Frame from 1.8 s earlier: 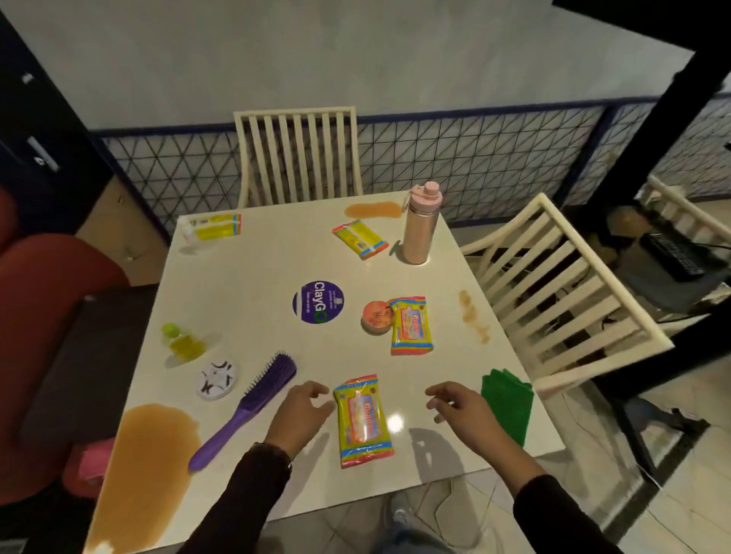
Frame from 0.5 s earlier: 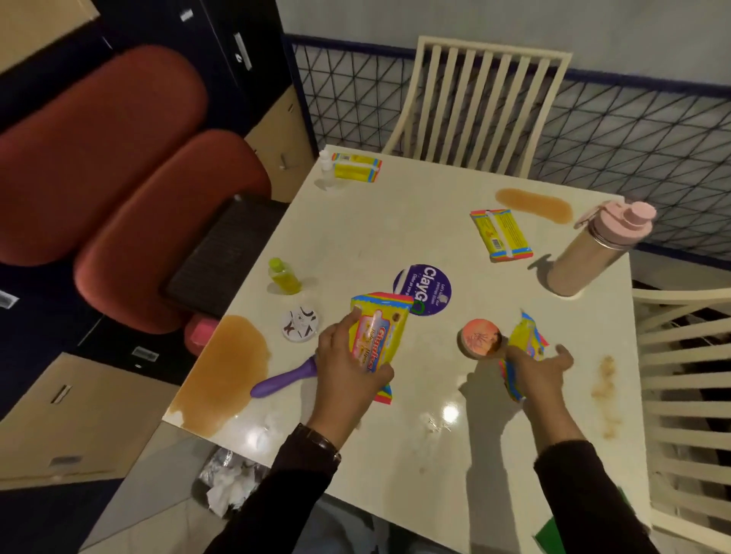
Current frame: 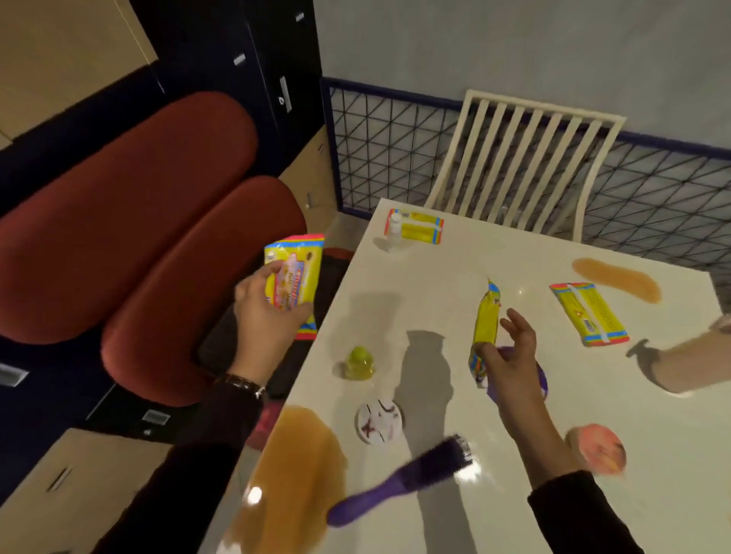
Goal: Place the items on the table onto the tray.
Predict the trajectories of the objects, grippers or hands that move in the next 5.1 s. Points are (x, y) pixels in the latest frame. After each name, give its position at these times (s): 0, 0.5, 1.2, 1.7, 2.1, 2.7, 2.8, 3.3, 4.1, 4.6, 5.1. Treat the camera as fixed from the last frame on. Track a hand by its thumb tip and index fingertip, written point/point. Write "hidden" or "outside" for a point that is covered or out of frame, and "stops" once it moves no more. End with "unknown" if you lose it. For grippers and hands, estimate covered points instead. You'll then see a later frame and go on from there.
yellow wipes packet: (294, 284) (320, 277) (307, 291) hidden hidden hidden hidden hidden hidden hidden hidden
yellow wipes packet: (487, 331) (411, 289) (321, 263) (317, 287) (323, 285) stops
round orange-lidded tin: (598, 449) (598, 449) (598, 449) (598, 449) (598, 449) (598, 449) (598, 449) (558, 460) (433, 405) (278, 310) (292, 332)
round white patterned tin: (379, 421) (379, 421) (379, 421) (379, 421) (379, 421) (379, 421) (379, 421) (381, 416) (357, 404) (222, 332) (241, 344)
left hand: (309, 308)/(282, 266) (328, 292)/(324, 273) (271, 257)/(271, 246) (249, 264)/(252, 251) (329, 269)/(335, 257) (480, 413)/(502, 411) (484, 427)/(506, 426) (386, 434)/(397, 403) (370, 426)/(366, 377) (237, 343)/(220, 311) (254, 353)/(241, 326)
right hand: (484, 345)/(508, 309) (408, 301)/(417, 272) (308, 255)/(328, 248) (308, 277)/(310, 281) (408, 281)/(406, 275) (578, 460)/(578, 429) (582, 446)/(582, 419) (564, 483)/(554, 441) (421, 422)/(425, 377) (270, 316)/(273, 299) (285, 341)/(291, 313)

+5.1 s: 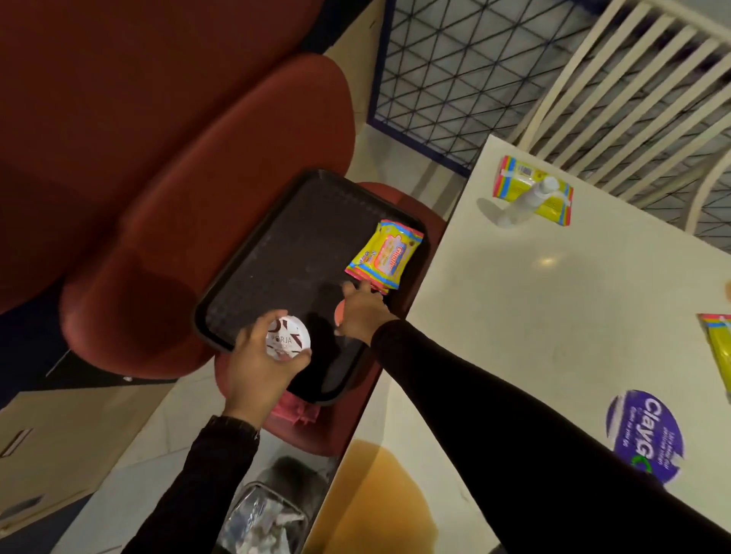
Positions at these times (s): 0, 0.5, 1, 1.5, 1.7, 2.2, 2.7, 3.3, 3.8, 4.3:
yellow wipes packet: (533, 191) (533, 191) (533, 191) (533, 191) (533, 191) (535, 190) (493, 188) (374, 262) stops
round white patterned tin: (287, 338) (326, 336) (319, 346) stops
small white spray bottle: (528, 202) (518, 197) (508, 192) (325, 286) (321, 289) hidden hidden (326, 284) stops
left hand: (306, 355)/(290, 313) (344, 360)/(314, 318) (327, 316)/(318, 292) (279, 271)/(289, 259) (278, 274)/(289, 263) (385, 235)/(403, 225) (391, 248)/(407, 236) (308, 284)/(324, 273) (572, 312)/(623, 311) outside
right hand: (340, 329)/(346, 287) (504, 188)/(521, 146) (520, 192)/(517, 175) (334, 286)/(319, 275) (323, 299)/(311, 273) (516, 204)/(519, 169) (499, 214)/(508, 166) (383, 253)/(374, 246) (662, 335)/(650, 312) outside

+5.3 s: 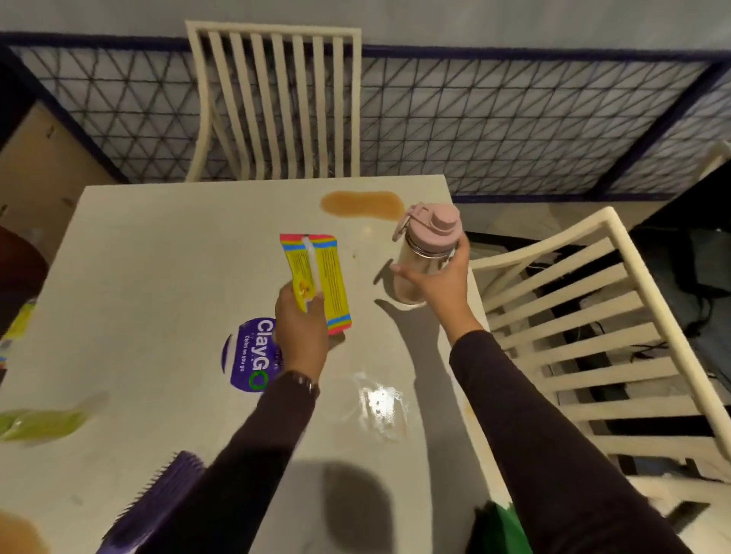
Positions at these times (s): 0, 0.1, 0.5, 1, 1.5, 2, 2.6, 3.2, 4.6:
yellow wipes packet: (316, 283) (305, 297) (84, 291) outside outside outside outside stops
pink water bottle: (424, 254) (426, 254) (297, 264) outside outside stops
small yellow-green bottle: (40, 425) (40, 425) (40, 425) (40, 425) (40, 425) (40, 425) (40, 425) (40, 425) outside
left hand: (317, 289)/(307, 281) (303, 304)/(288, 290) (53, 311)/(29, 289) outside outside outside outside outside outside
right hand: (393, 271)/(449, 234) (394, 265)/(439, 230) (250, 290)/(290, 217) outside outside outside (48, 437)/(50, 414) outside outside/(186, 532)

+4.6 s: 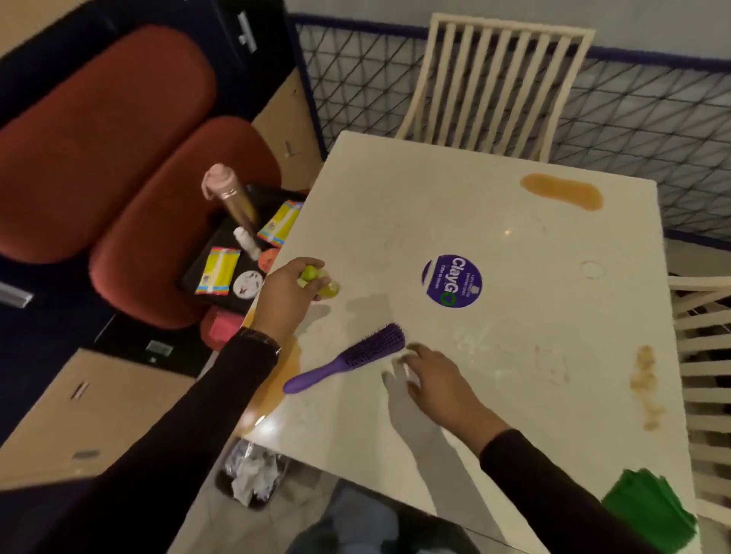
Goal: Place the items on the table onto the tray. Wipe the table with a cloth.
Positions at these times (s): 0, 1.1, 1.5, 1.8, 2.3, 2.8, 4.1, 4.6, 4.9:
small yellow-green bottle: (319, 282) (142, 264) (177, 267) (180, 269) stops
purple hairbrush: (345, 360) (215, 251) (227, 255) stops
green cloth: (651, 509) (651, 509) (651, 509) (651, 509) (651, 509) (635, 513) (582, 450) (552, 461) (468, 377)
left hand: (327, 280)/(325, 268) (133, 253)/(129, 245) (165, 259)/(164, 257) (176, 260)/(165, 258) (259, 296)/(265, 286) (448, 431)/(466, 429) (434, 455)/(445, 446) (394, 463)/(406, 450) (378, 443)/(392, 433)
right hand: (414, 388)/(403, 370) (205, 268)/(217, 255) (213, 265)/(219, 248) (230, 269)/(238, 250) (318, 327)/(315, 318) (590, 545)/(582, 525) (577, 469)/(592, 436) (562, 496)/(558, 454) (457, 395)/(470, 365)

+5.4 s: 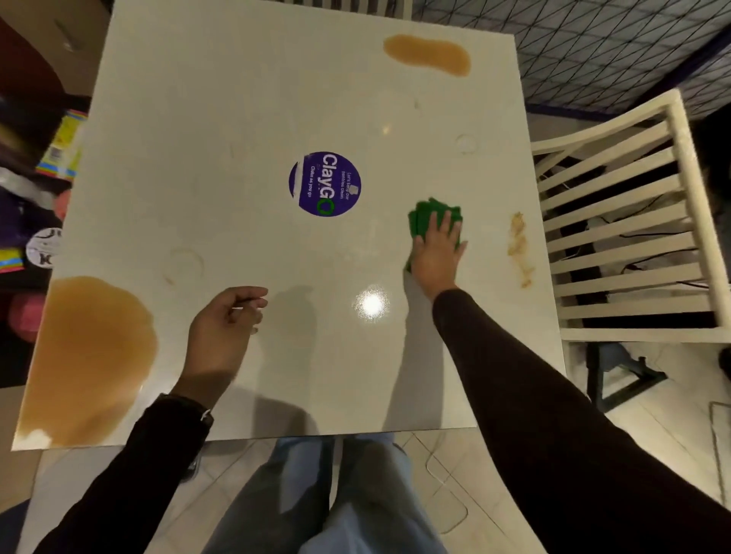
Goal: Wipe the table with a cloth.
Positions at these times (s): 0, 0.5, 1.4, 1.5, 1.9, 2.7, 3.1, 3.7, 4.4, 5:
green cloth: (434, 228) (392, 279) (337, 243) (295, 244) (272, 359) (178, 383) (128, 372) (166, 358) outside (19, 460)
left hand: (253, 305)/(266, 294) (230, 304)/(243, 290) (197, 353)/(209, 334) (187, 367)/(197, 351) (101, 426)/(113, 408) outside outside outside outside outside
right hand: (423, 238)/(438, 214) (400, 308)/(394, 274) (339, 260)/(340, 227) (301, 263)/(297, 229) (318, 369)/(288, 353) (245, 391)/(237, 351) (212, 362)/(208, 329) (236, 357)/(230, 324) (5, 469)/(6, 436) (152, 443)/(106, 436)

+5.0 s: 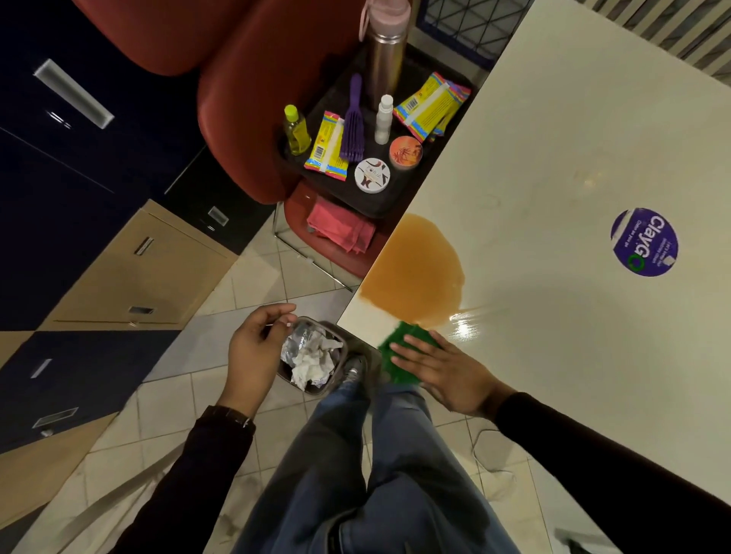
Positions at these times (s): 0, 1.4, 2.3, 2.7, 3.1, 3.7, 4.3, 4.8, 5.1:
green cloth: (408, 352) (432, 295) (527, 303) (476, 343) (504, 275) (496, 288) (523, 288) (487, 306) (452, 236)
left hand: (286, 319)/(295, 307) (322, 304)/(335, 293) (330, 302)/(343, 289) (345, 303)/(356, 295) (329, 284)/(331, 272) (320, 281)/(310, 269) (319, 284)/(307, 270) stops
right hand: (420, 378)/(393, 352) (430, 320)/(419, 290) (521, 315)/(520, 284) (471, 367)/(463, 334) (494, 289)/(497, 256) (499, 297)/(500, 268) (510, 297)/(522, 269) (492, 322)/(482, 288) (447, 242)/(450, 216)

